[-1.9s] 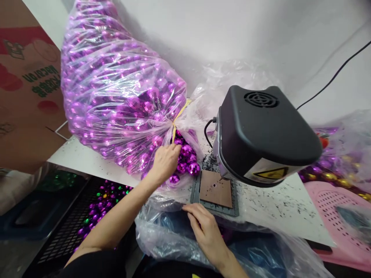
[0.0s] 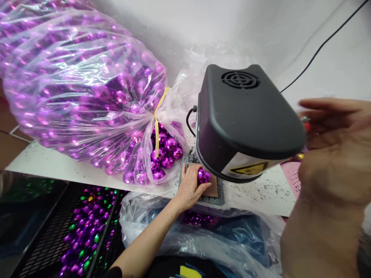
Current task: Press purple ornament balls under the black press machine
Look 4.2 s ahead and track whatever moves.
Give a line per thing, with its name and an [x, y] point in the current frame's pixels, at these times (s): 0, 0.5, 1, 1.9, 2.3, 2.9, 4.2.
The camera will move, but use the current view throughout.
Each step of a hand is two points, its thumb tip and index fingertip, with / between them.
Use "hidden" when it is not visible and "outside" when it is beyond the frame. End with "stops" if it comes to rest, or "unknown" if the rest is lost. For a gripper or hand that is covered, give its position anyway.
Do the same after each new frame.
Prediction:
purple ornament ball: [203, 176] [204, 176] [202, 176] [202, 178] [205, 193] hidden hidden
red-handled press lever: [306, 125] [281, 171] [265, 201] [256, 203] hidden hidden [307, 124]
left hand: [208, 181]/[206, 170] [208, 182]/[205, 168] [211, 182]/[209, 168] [211, 183]/[208, 169] [203, 198]/[208, 184] [176, 147]/[175, 136] [208, 179]/[205, 172]

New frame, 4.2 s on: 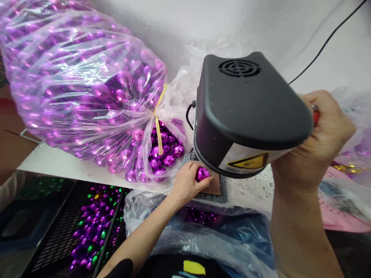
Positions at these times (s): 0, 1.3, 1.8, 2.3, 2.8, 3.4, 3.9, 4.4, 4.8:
purple ornament ball: [202, 175] [206, 174] [205, 174] [206, 173] [206, 174] [205, 184] hidden hidden hidden
purple ornament ball: hidden hidden hidden hidden hidden hidden hidden [191, 168] [202, 173]
red-handled press lever: [315, 116] [321, 115] [284, 203] [270, 200] [260, 199] hidden hidden hidden [315, 115]
left hand: [210, 176]/[207, 170] [213, 180]/[210, 169] [213, 180]/[208, 168] [213, 180]/[208, 168] [213, 180]/[208, 167] [210, 190]/[207, 174] [178, 154]/[183, 147] [195, 169]/[194, 161] [207, 176]/[205, 167]
right hand: [289, 101]/[279, 118] [286, 106]/[276, 117] [259, 182]/[260, 181] unknown

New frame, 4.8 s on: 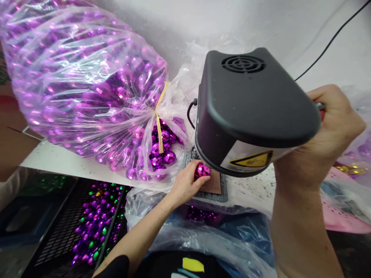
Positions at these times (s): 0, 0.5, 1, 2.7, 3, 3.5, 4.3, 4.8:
purple ornament ball: hidden hidden hidden [170, 159] [183, 168] [200, 174] [205, 171] [205, 170]
red-handled press lever: [321, 113] [327, 120] [284, 205] hidden hidden hidden hidden hidden
left hand: [207, 175]/[205, 166] [211, 177]/[209, 168] [214, 178]/[211, 166] [176, 163]/[177, 151] [196, 174]/[191, 159] [209, 179]/[207, 165] [219, 178]/[210, 168] [216, 177]/[211, 169]
right hand: [288, 94]/[285, 112] [295, 101]/[285, 115] [253, 190]/[264, 186] [307, 103]/[286, 117] [313, 101]/[286, 113] [306, 96]/[282, 110] [309, 101]/[283, 113] [304, 113]/[283, 122]

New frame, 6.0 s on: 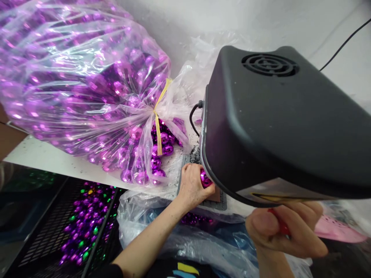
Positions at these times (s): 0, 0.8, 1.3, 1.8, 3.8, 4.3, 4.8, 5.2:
purple ornament ball: [206, 178] [213, 207] [204, 253] hidden hidden hidden hidden hidden
purple ornament ball: hidden hidden hidden [196, 173] hidden [201, 185] [204, 181] [217, 224]
red-handled press lever: [279, 223] [321, 196] [366, 166] [354, 132] hidden hidden outside [367, 156]
left hand: [214, 183]/[211, 172] [205, 212]/[206, 184] [172, 150]/[176, 146] [198, 173]/[198, 164] [212, 185]/[211, 170] [212, 185]/[209, 169] [211, 187]/[207, 173] [186, 174]/[190, 165]

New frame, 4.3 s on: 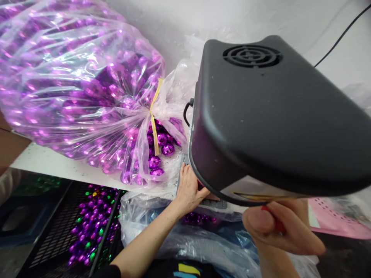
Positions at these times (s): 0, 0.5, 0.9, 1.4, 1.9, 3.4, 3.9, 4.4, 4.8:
purple ornament ball: [200, 185] [203, 180] [216, 223] hidden hidden hidden hidden hidden hidden
purple ornament ball: hidden hidden hidden [178, 173] [196, 179] [202, 181] [201, 181] [202, 181] [219, 219]
red-handled press lever: hidden outside [361, 149] [361, 147] [358, 146] [291, 223] [278, 221] [299, 207] [324, 190]
left hand: [211, 183]/[207, 168] [210, 186]/[206, 172] [184, 174]/[188, 165] [186, 162]/[184, 157] [202, 179]/[197, 166] [211, 182]/[207, 171] [210, 182]/[206, 170] [211, 183]/[206, 170] [205, 201]/[202, 180]

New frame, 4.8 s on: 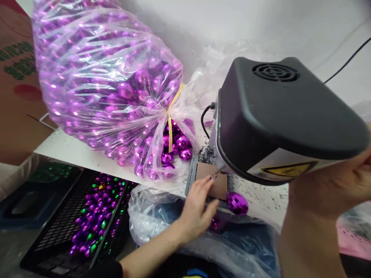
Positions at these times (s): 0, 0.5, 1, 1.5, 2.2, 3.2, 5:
purple ornament ball: [237, 203] [234, 233] hidden hidden hidden hidden hidden
purple ornament ball: hidden [187, 152] [205, 177] [206, 177] [212, 179] stops
red-handled press lever: [333, 180] outside [368, 141] [365, 136] [361, 124] hidden [301, 215]
left hand: [214, 198]/[213, 177] [189, 156]/[190, 147] [212, 185]/[209, 169] [213, 180]/[211, 168] [221, 181]/[218, 175] [221, 182]/[218, 172] [220, 184]/[217, 170]
right hand: outside/[317, 137] outside/[317, 139] outside/[314, 134] outside/[317, 135] [342, 108]/[311, 129] [355, 107]/[313, 127] [276, 194]/[278, 198]

